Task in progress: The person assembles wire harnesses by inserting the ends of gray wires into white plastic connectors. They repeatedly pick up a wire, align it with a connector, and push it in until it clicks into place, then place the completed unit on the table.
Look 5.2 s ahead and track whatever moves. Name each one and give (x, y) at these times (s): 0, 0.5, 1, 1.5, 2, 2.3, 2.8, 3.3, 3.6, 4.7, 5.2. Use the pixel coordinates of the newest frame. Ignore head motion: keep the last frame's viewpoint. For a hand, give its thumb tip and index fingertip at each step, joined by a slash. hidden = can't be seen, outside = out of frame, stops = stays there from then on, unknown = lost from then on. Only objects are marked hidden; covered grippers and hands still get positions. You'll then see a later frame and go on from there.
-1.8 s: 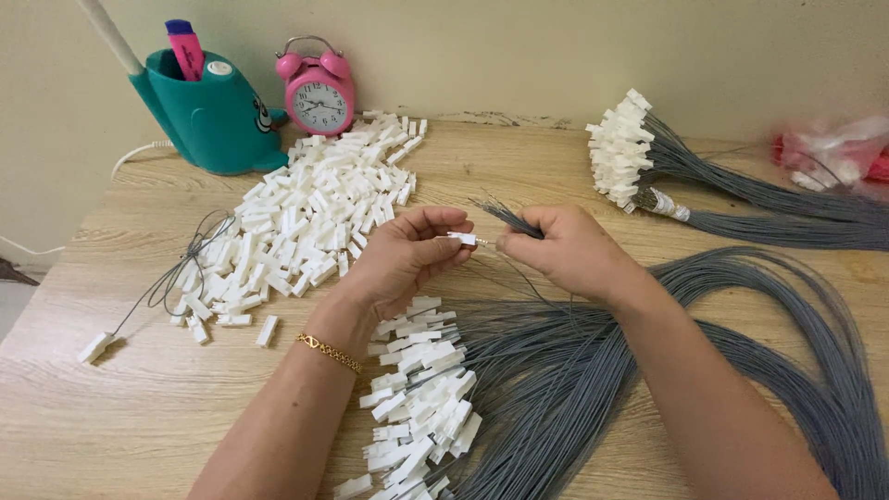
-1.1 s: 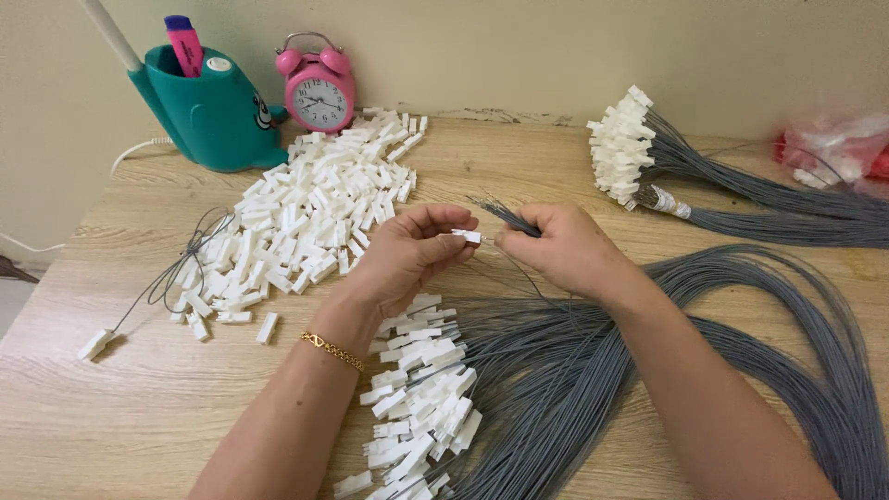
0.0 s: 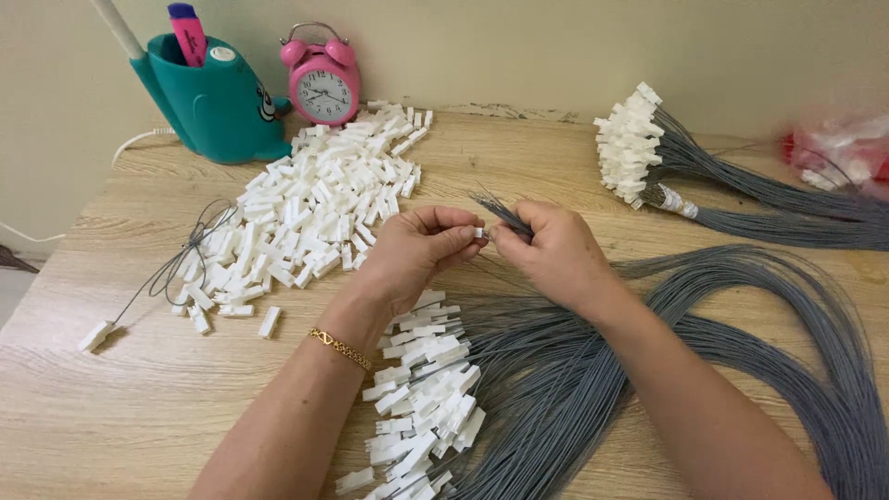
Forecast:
bunch of gray wires: (515, 224) (515, 223) (515, 195) (477, 226) (486, 233) (486, 229) (483, 230) (497, 223) (512, 219) (519, 216) (526, 220)
white connector on gray wire: (475, 232) (476, 231) (463, 228) (447, 222) (430, 216) (432, 213) hidden hidden hidden hidden hidden
white connector on gray wire: (431, 296) (431, 296) (431, 296) (431, 296) (433, 292) (437, 274) (463, 238) stops
left hand: (474, 230)/(473, 221) (474, 229)/(473, 218) (464, 228)/(462, 215) (454, 232)/(453, 210) (431, 283)/(430, 272) (435, 284)/(438, 279) (460, 228)/(460, 226) (463, 227)/(464, 227) (456, 222)/(464, 217) (456, 226)/(462, 205) (454, 231)/(460, 208)
right hand: (499, 236)/(504, 238) (497, 233)/(503, 238) (510, 213)/(514, 235) (483, 235)/(485, 254) (486, 239)/(486, 253) (488, 237)/(487, 250) (490, 235)/(487, 250) (488, 235)/(491, 244) (496, 237)/(500, 237) (506, 238)/(504, 240) (513, 242)/(514, 244)

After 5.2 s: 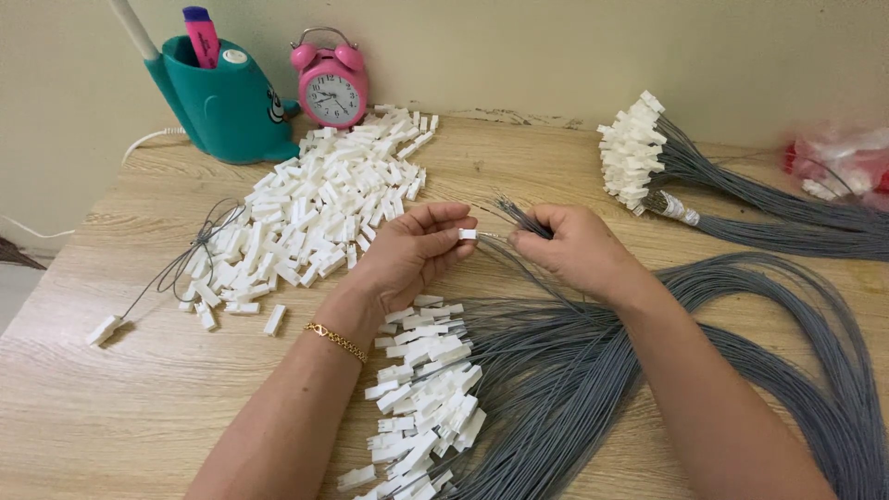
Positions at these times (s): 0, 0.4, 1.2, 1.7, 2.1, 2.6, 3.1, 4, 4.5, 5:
bunch of gray wires: (529, 224) (529, 227) (523, 229) (522, 228) (517, 230) (514, 230) (512, 230) (469, 248) (504, 224) (504, 223)
white connector on gray wire: (467, 235) (471, 236) (480, 240) (472, 230) (476, 238) (474, 240) (474, 238) (421, 238) (459, 196) (460, 195)
white connector on gray wire: (428, 300) (428, 300) (428, 300) (428, 300) (428, 300) (428, 300) (428, 300) (428, 300) (435, 283) (443, 265)
left hand: (458, 233)/(464, 211) (463, 235)/(468, 211) (471, 239)/(475, 214) (470, 239)/(473, 213) (470, 238)/(473, 224) (468, 239)/(472, 227) (468, 238)/(469, 225) (437, 247)/(446, 225) (433, 307)/(432, 304) (435, 271)/(448, 260)
right hand: (516, 245)/(517, 247) (510, 243)/(514, 246) (504, 242)/(510, 249) (501, 239)/(504, 242) (498, 241)/(505, 242) (498, 240)/(501, 242) (497, 243)/(499, 243) (474, 267)/(478, 275) (506, 239)/(509, 251) (507, 238)/(507, 250)

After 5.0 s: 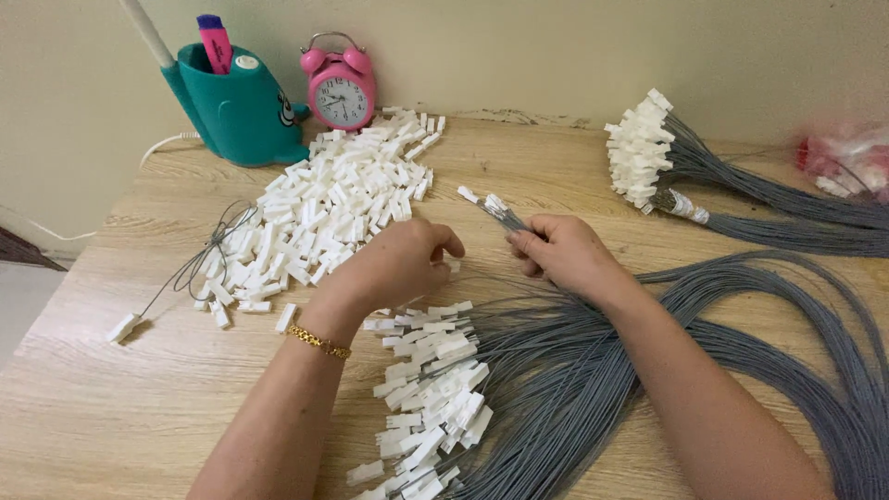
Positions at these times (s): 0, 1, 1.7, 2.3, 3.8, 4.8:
bunch of gray wires: (513, 222) (517, 220) (548, 216) (549, 217) (539, 223) (529, 228)
white connector on gray wire: (451, 264) (479, 232) (476, 230) (471, 228) (474, 229) (484, 233)
left hand: (443, 269)/(457, 259) (475, 229)/(475, 226) (465, 224)/(468, 204) (466, 232)/(464, 201) (467, 233)/(467, 204) (477, 226)/(478, 215)
right hand: (515, 237)/(515, 249) (504, 233)/(504, 240) (520, 235)/(522, 232) (523, 235)/(524, 233) (514, 239)/(514, 235) (506, 238)/(511, 237)

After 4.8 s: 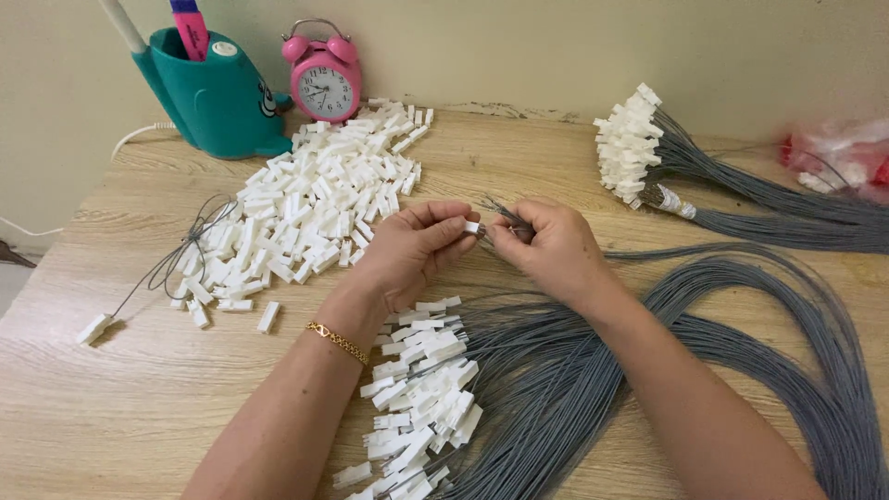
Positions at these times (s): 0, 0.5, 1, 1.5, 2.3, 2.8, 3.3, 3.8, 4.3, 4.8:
bunch of gray wires: (518, 224) (511, 226) (522, 200) (474, 234) (501, 215) (503, 210) (507, 215) (525, 217) stops
white connector on gray wire: (472, 228) (473, 231) (460, 227) (443, 231) hidden hidden hidden hidden hidden hidden
white connector on gray wire: hidden hidden hidden hidden hidden (446, 214) (453, 215) (454, 216) (455, 217) (465, 225)
left hand: (465, 221)/(466, 210) (466, 226)/(469, 215) (453, 230)/(455, 214) (409, 292)/(403, 273) (458, 225)/(462, 219) (449, 216)/(459, 199) (443, 208)/(455, 193) (442, 212)/(451, 190) (445, 214)/(452, 192) (456, 221)/(460, 198)
right hand: (495, 233)/(499, 233) (489, 234)/(492, 232) (509, 200)/(506, 202) (477, 249)/(478, 249) (497, 229)/(495, 222) (488, 225)/(483, 226) (489, 229)/(488, 227) (500, 228)/(502, 225) stops

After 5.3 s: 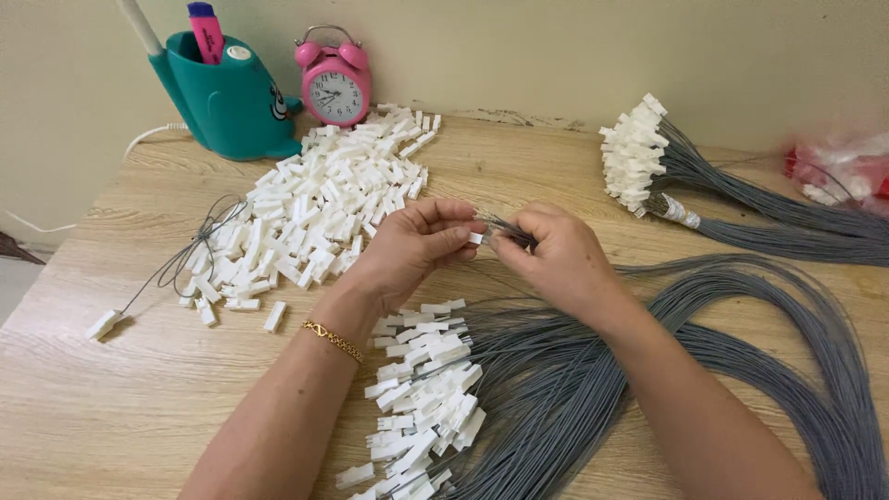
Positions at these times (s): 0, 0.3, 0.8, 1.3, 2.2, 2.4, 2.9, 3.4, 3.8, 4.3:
bunch of gray wires: (517, 233) (512, 233) (506, 219) (504, 265) (571, 202) (552, 208) (520, 216) (512, 229) (516, 223) (525, 223)
white connector on gray wire: (475, 237) (478, 240) (473, 221) (450, 214) hidden hidden hidden hidden hidden hidden
white connector on gray wire: hidden hidden hidden hidden (465, 300) (466, 298) (466, 293) (471, 271) (475, 254) (480, 233)
left hand: (468, 232)/(472, 210) (470, 235)/(473, 214) (458, 227)/(463, 208) (432, 222)/(448, 205) (466, 310)/(464, 297) (463, 306)/(466, 293) (469, 302)/(475, 293) (483, 236)/(484, 233) (486, 233)/(485, 234) (468, 225)/(485, 222)
right hand: (493, 243)/(503, 244) (493, 244)/(499, 242) (496, 224)/(502, 242) (493, 278)/(491, 273) (563, 216)/(564, 223) (548, 224)/(548, 218) (515, 230)/(523, 253) (507, 241)/(509, 260) (513, 241)/(513, 248) (517, 242)/(519, 244)

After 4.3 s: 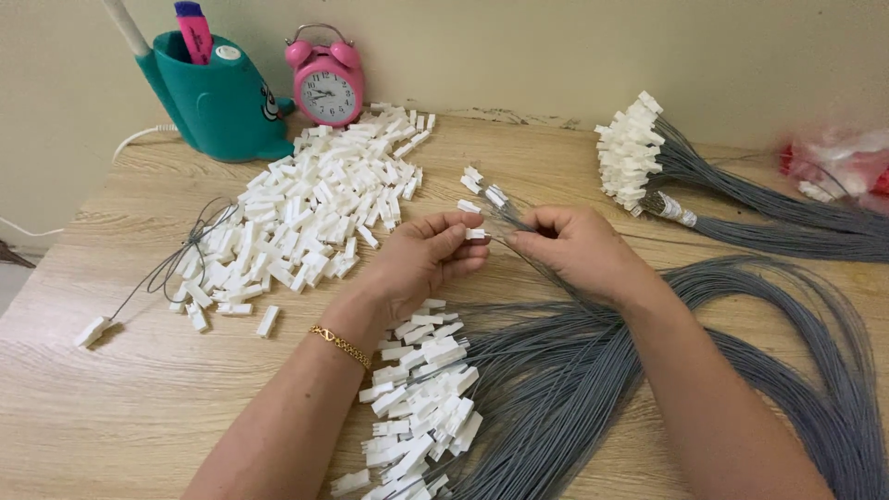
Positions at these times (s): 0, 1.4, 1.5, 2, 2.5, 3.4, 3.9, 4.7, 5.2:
bunch of gray wires: (521, 224) (539, 225) (538, 225) (530, 232) (523, 233) (499, 272) (514, 253) (498, 239) (507, 224)
white connector on gray wire: (475, 233) (480, 235) (480, 236) (484, 243) (483, 242) (464, 246) (456, 244) (462, 212) (463, 210)
left hand: (463, 226)/(480, 223) (466, 231)/(483, 223) (466, 232)/(483, 226) (471, 237)/(486, 232) (472, 235)/(487, 229) (443, 244)/(460, 245) (445, 254)/(451, 261) (469, 233)/(470, 225) (469, 234)/(471, 230)
right hand: (512, 243)/(515, 245) (519, 246)/(519, 246) (518, 241)/(517, 242) (509, 244)/(512, 246) (503, 246)/(504, 248) (481, 303)/(497, 297) (495, 268)/(500, 269) (495, 251)/(493, 256) (498, 235)/(499, 242)

